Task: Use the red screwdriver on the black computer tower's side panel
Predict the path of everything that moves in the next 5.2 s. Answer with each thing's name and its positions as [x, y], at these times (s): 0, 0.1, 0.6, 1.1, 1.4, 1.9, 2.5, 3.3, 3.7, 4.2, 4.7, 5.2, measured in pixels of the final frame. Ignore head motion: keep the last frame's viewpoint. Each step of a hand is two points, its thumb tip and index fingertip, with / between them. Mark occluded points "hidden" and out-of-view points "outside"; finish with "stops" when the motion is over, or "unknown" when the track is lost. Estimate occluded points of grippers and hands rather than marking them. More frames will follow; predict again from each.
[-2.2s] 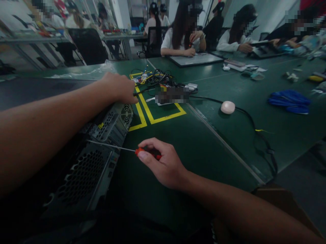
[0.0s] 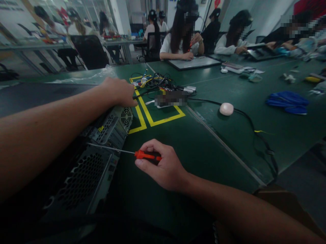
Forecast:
right hand: [132, 163]/[140, 157] [132, 163]/[139, 157] [134, 156]/[135, 161] [132, 164]/[140, 156] [131, 165]/[140, 157] [132, 165]/[140, 157] [131, 164]/[140, 156] [132, 164]/[140, 157] [134, 156]/[135, 160] [132, 163]/[140, 157] stops

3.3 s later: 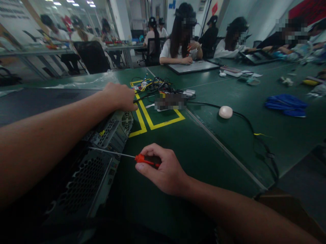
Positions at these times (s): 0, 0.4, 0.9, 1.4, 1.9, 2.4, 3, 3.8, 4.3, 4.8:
right hand: [132, 168]/[140, 161] [134, 160]/[135, 164] [132, 167]/[140, 161] [132, 167]/[139, 161] [133, 167]/[140, 160] [132, 167]/[140, 160] [133, 167]/[140, 161] [131, 170]/[139, 161] stops

